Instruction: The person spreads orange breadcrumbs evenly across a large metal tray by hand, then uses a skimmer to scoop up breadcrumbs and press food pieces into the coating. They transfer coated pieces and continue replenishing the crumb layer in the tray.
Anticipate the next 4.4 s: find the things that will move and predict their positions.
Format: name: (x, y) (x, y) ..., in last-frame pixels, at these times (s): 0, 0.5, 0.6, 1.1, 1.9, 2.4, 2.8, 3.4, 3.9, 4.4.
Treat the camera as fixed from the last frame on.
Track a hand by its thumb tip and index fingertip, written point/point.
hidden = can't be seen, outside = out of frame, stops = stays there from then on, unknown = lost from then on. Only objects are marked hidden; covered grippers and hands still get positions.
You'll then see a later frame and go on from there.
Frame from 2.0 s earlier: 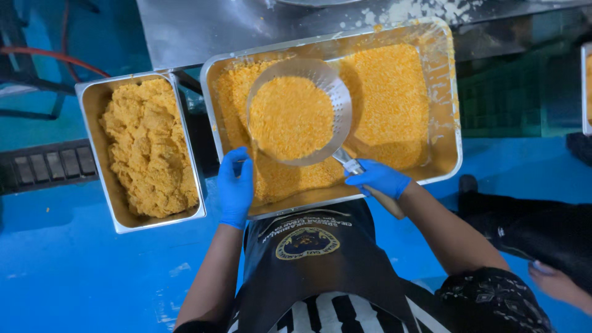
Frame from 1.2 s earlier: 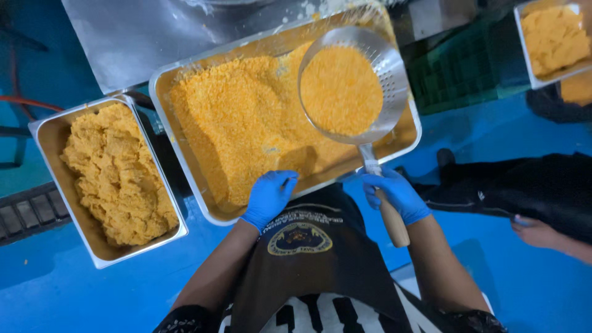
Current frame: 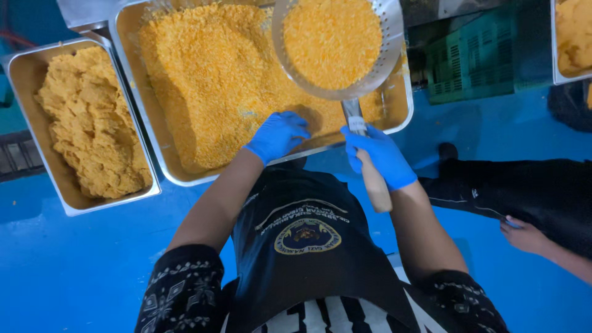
perforated metal skimmer with wooden handle: (340, 51) (334, 64) (336, 78) (335, 46) (341, 51) (343, 50) (346, 57) (346, 49) (350, 25) (350, 33)
left hand: (298, 142)/(301, 139) (275, 128)/(279, 119) (274, 133)/(273, 129) (270, 127)/(275, 106) (213, 142)/(213, 124) (215, 144)/(210, 132) (207, 140)/(203, 133) (210, 140)/(207, 134) (211, 136)/(203, 126) (211, 135)/(199, 124)
right hand: (352, 139)/(345, 134) (349, 152)/(342, 146) (351, 158)/(342, 152) (351, 142)/(343, 136) (357, 144)/(347, 137) (356, 136)/(346, 128) (358, 136)/(348, 128) (359, 130)/(349, 121) (374, 126)/(360, 117) (378, 129)/(362, 123)

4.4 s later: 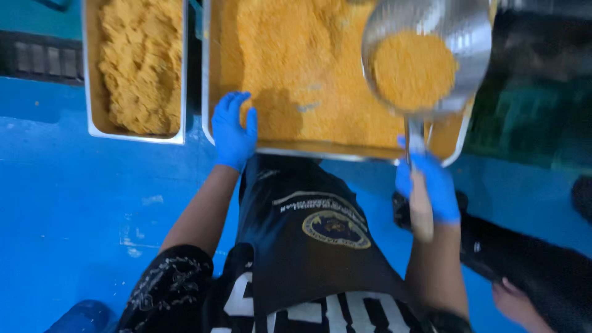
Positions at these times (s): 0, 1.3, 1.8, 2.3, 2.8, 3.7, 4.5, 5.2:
perforated metal skimmer with wooden handle: (425, 60) (412, 78) (408, 109) (409, 90) (396, 111) (410, 105) (405, 100) (410, 86)
left hand: (253, 110)/(246, 95) (245, 112)/(239, 98) (245, 112)/(241, 99) (247, 110)/(247, 99) (262, 100)/(269, 97) (288, 113)/(296, 109) (290, 120)/(298, 116) (281, 116)/(287, 111)
right hand: (415, 161)/(400, 149) (398, 177)/(387, 176) (392, 179)/(382, 174) (384, 177)/(376, 176) (372, 179)/(365, 167) (380, 179)/(370, 179) (373, 182)/(362, 181) (372, 179)/(367, 171)

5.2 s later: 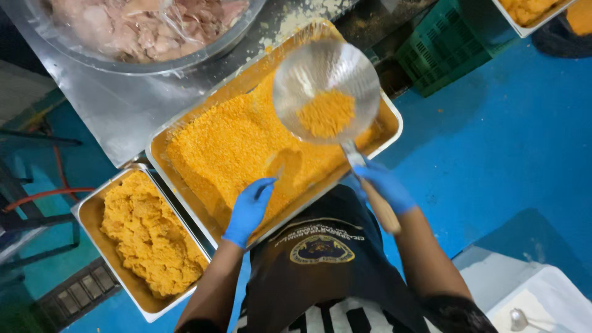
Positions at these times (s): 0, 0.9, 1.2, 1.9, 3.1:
perforated metal skimmer with wooden handle: (330, 102) (339, 123) (338, 124) (335, 120) (335, 114)
left hand: (268, 191)/(269, 184) (270, 192)/(272, 185) (271, 188)/(274, 181) (256, 179)/(257, 174) (385, 176)/(380, 170)
right hand: (364, 179)/(357, 175) (363, 182)/(354, 174) (359, 181)/(350, 179) (358, 179)/(347, 170) (389, 161)/(378, 162)

